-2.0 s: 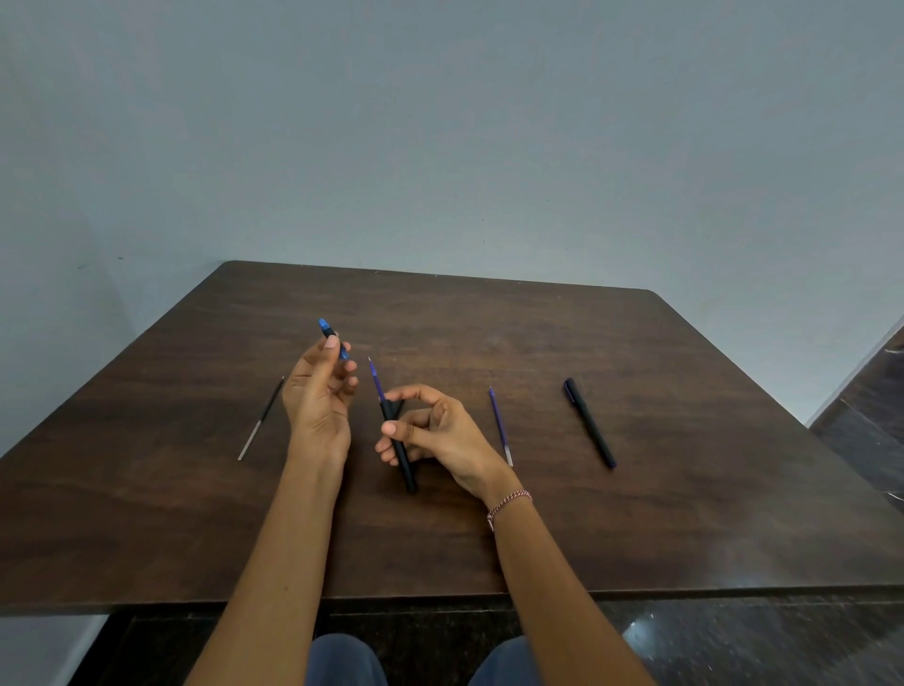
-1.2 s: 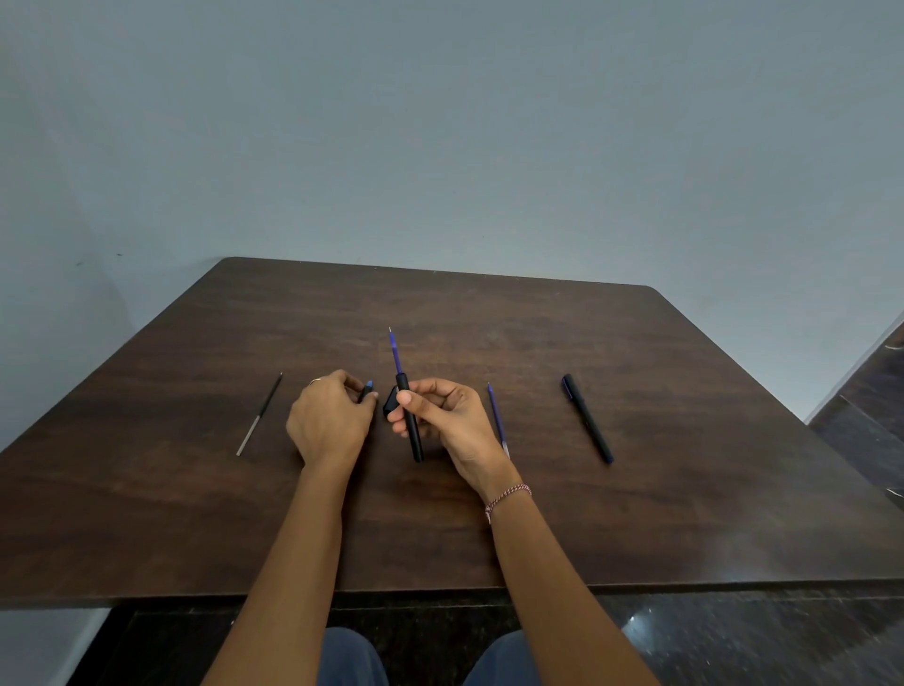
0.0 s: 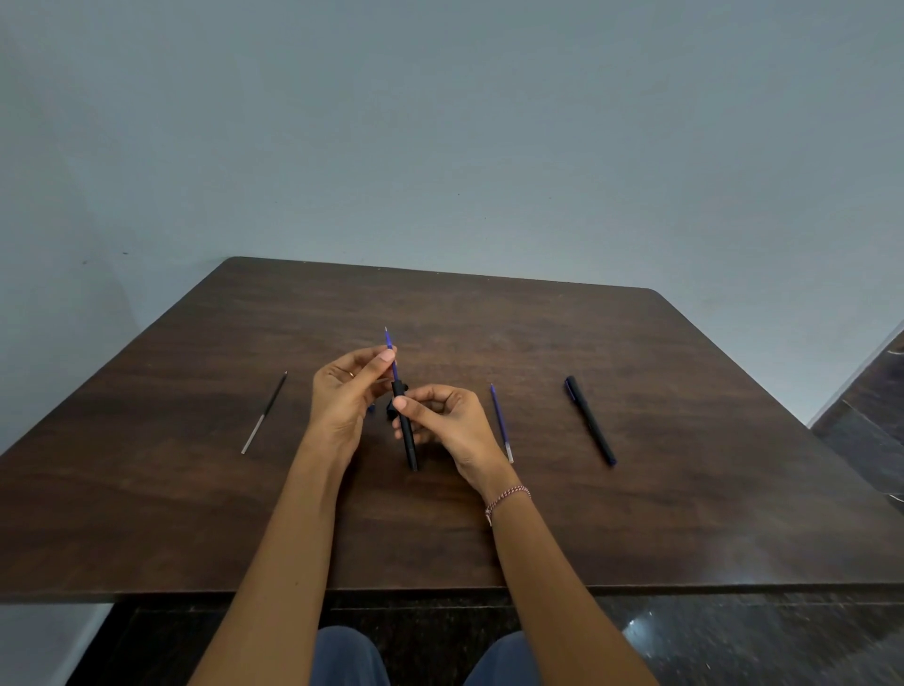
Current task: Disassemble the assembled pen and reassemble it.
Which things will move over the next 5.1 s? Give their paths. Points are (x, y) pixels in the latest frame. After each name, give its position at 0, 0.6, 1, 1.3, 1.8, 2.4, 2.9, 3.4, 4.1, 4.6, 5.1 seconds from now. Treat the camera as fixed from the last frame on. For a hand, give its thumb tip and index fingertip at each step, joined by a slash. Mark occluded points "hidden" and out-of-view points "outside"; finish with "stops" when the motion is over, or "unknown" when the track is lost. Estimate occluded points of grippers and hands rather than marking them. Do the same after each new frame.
black pen barrel: (405, 426) (404, 436) (411, 438) (417, 425) (414, 421) (413, 421) (418, 416) (425, 402) (410, 405) stops
blue ink refill: (394, 366) (365, 368) (344, 363) (332, 363) (261, 399) (246, 423) stops
left hand: (393, 358)/(391, 352) (353, 343)/(348, 340) (325, 342)/(319, 340) (310, 339)/(303, 340) (273, 359)/(267, 352) (270, 385)/(259, 383) (345, 372)/(338, 364) (417, 410)/(406, 387) (416, 414)/(405, 389) (414, 409)/(401, 387) (415, 416)/(408, 394)
right hand: (394, 402)/(395, 402) (385, 415)/(393, 413) (388, 417)/(398, 415) (401, 401)/(406, 407) (400, 398)/(405, 404) (399, 396)/(406, 401) (405, 392)/(411, 396) (414, 382)/(422, 377) (412, 381)/(415, 380) (503, 384)/(508, 381) (506, 405)/(505, 403)

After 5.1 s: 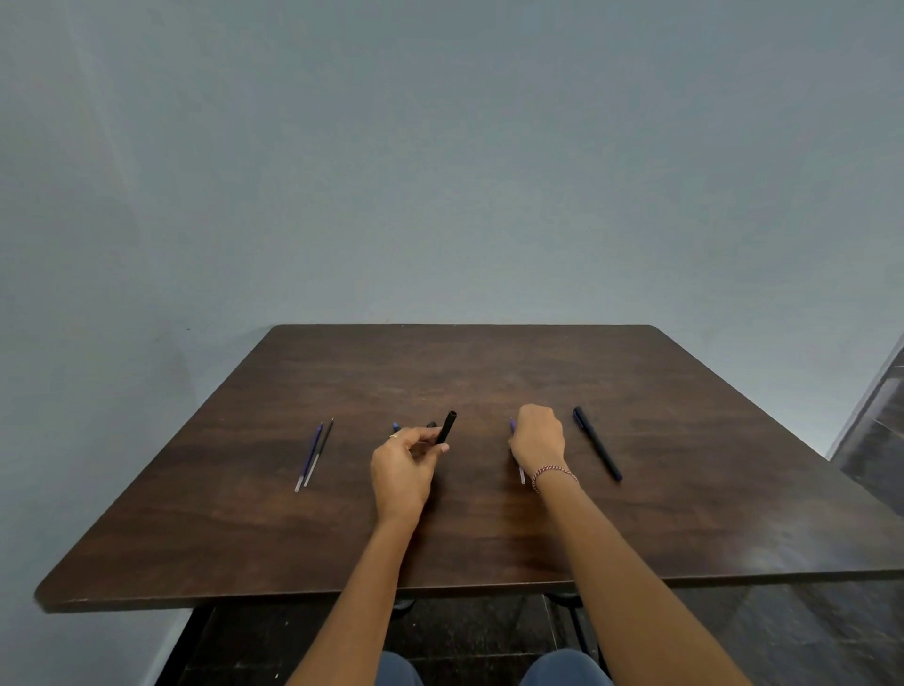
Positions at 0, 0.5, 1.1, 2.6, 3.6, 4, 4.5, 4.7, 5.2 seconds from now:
black pen barrel: (438, 441) (437, 446) (444, 450) (448, 441) (391, 438) (387, 438) (390, 440) (392, 441) (428, 433)
blue ink refill: (516, 450) (495, 444) (524, 413) (467, 404) (387, 395) (381, 395) (387, 394) (390, 395) (444, 391)
black and blue pen tip section: (395, 427) (395, 427) (395, 427) (395, 427) hidden hidden (467, 422) (484, 423) (489, 418)
left hand: (445, 448)/(438, 430) (444, 452)/(442, 435) (449, 456)/(449, 441) (451, 452)/(445, 435) (401, 446)/(389, 431) (397, 444)/(385, 429) (399, 443)/(385, 430) (402, 444)/(389, 430) (434, 442)/(427, 423)
right hand: (522, 435)/(521, 435) (492, 432)/(495, 424) (523, 410)/(537, 406) (490, 421)/(486, 414) (407, 418)/(408, 416) (398, 419)/(394, 412) (464, 412)/(472, 407) (486, 417)/(492, 409) (486, 414)/(492, 399)

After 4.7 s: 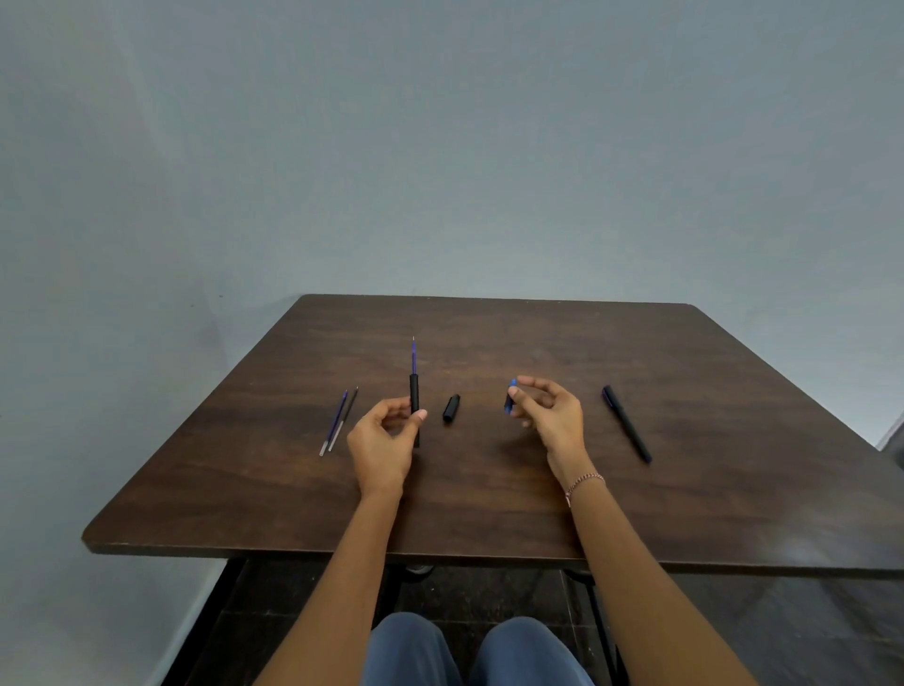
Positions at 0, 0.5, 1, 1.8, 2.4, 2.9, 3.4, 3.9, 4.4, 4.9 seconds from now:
black pen barrel: (415, 410) (452, 404) (463, 420) (463, 421) (463, 421) (463, 418) stops
blue ink refill: (414, 364) (468, 362) (496, 392) (498, 398) hidden hidden hidden hidden hidden hidden
black and blue pen tip section: (510, 395) (510, 391) (539, 375) (533, 377) (508, 390) (505, 391) (513, 391) stops
left hand: (425, 413)/(412, 399) (457, 413)/(451, 394) (465, 430)/(465, 410) (467, 431)/(467, 411) (466, 433)/(468, 413) (466, 431)/(467, 410) (472, 431)/(470, 411) (460, 430)/(459, 412) stops
right hand: (511, 390)/(518, 382) (511, 388)/(519, 373) (540, 373)/(553, 362) (536, 374)/(549, 362) (505, 390)/(515, 377) (500, 395)/(511, 377) (490, 411)/(497, 377) (510, 388)/(508, 368) (507, 391)/(510, 385) (515, 395)/(518, 369)

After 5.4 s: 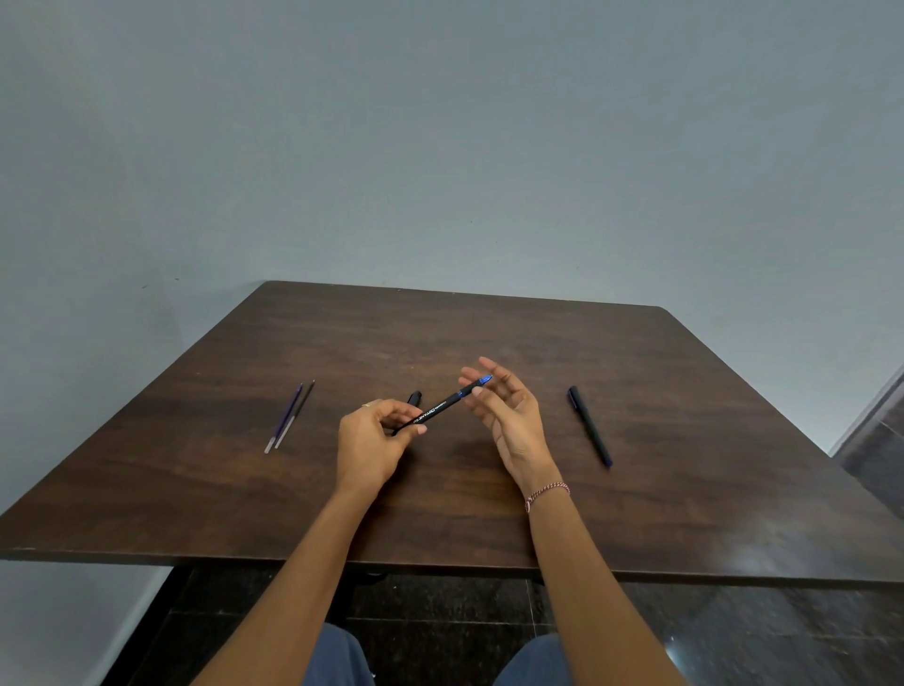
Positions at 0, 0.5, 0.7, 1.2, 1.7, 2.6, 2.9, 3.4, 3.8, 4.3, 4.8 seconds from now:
right hand: (471, 389)/(478, 363) (468, 393)/(482, 361) (471, 392)/(486, 359) (478, 383)/(472, 370) (468, 395)/(477, 361) (471, 390)/(478, 362) (468, 392)/(477, 367) (467, 392)/(470, 373) (473, 395)/(471, 369) (468, 396)/(467, 374) (463, 397)/(466, 380)

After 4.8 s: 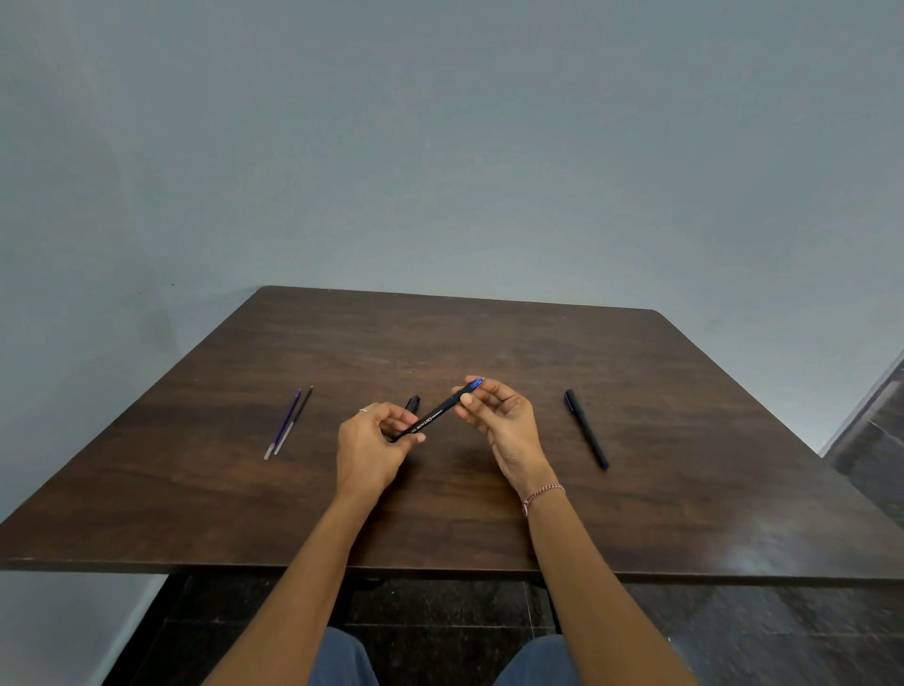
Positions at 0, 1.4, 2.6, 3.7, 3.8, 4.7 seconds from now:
black pen barrel: (427, 419) (421, 402) (442, 425) (463, 420) stops
black and blue pen tip section: (470, 388) (448, 366) hidden hidden hidden hidden
black pen cap with blue clip: (411, 405) (485, 400) (495, 384) (498, 372) (499, 374) (491, 378)
left hand: (422, 439)/(416, 422) (419, 425)/(409, 416) (438, 446)/(435, 430) (449, 458)/(453, 426) stops
right hand: (461, 402)/(464, 385) (485, 401)/(489, 388) (488, 384)/(505, 370) (477, 398)/(503, 358) (478, 397)/(504, 359) (464, 397)/(496, 364)

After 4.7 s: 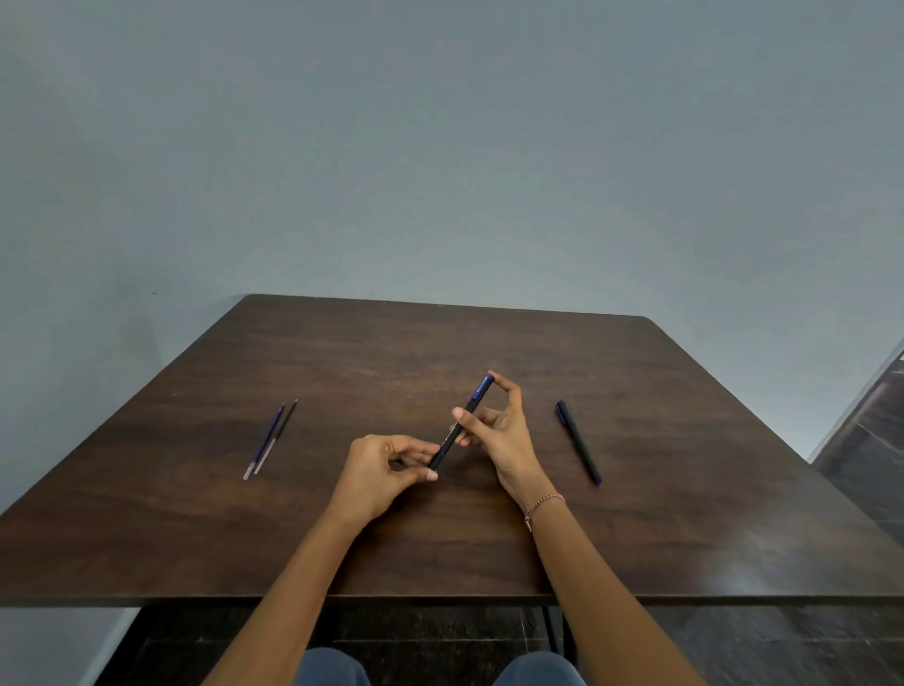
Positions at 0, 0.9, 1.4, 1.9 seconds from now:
black pen barrel: (451, 438) (557, 444) (565, 450) (572, 452)
black pen cap with blue clip: (480, 392) (555, 404) (557, 413) (561, 416)
left hand: (433, 478)/(439, 446) (570, 485)/(558, 453) (594, 485)/(562, 450) (599, 480)/(570, 452)
right hand: (453, 411)/(485, 376) (576, 372)/(548, 392) (574, 382)/(556, 396) (568, 385)/(550, 404)

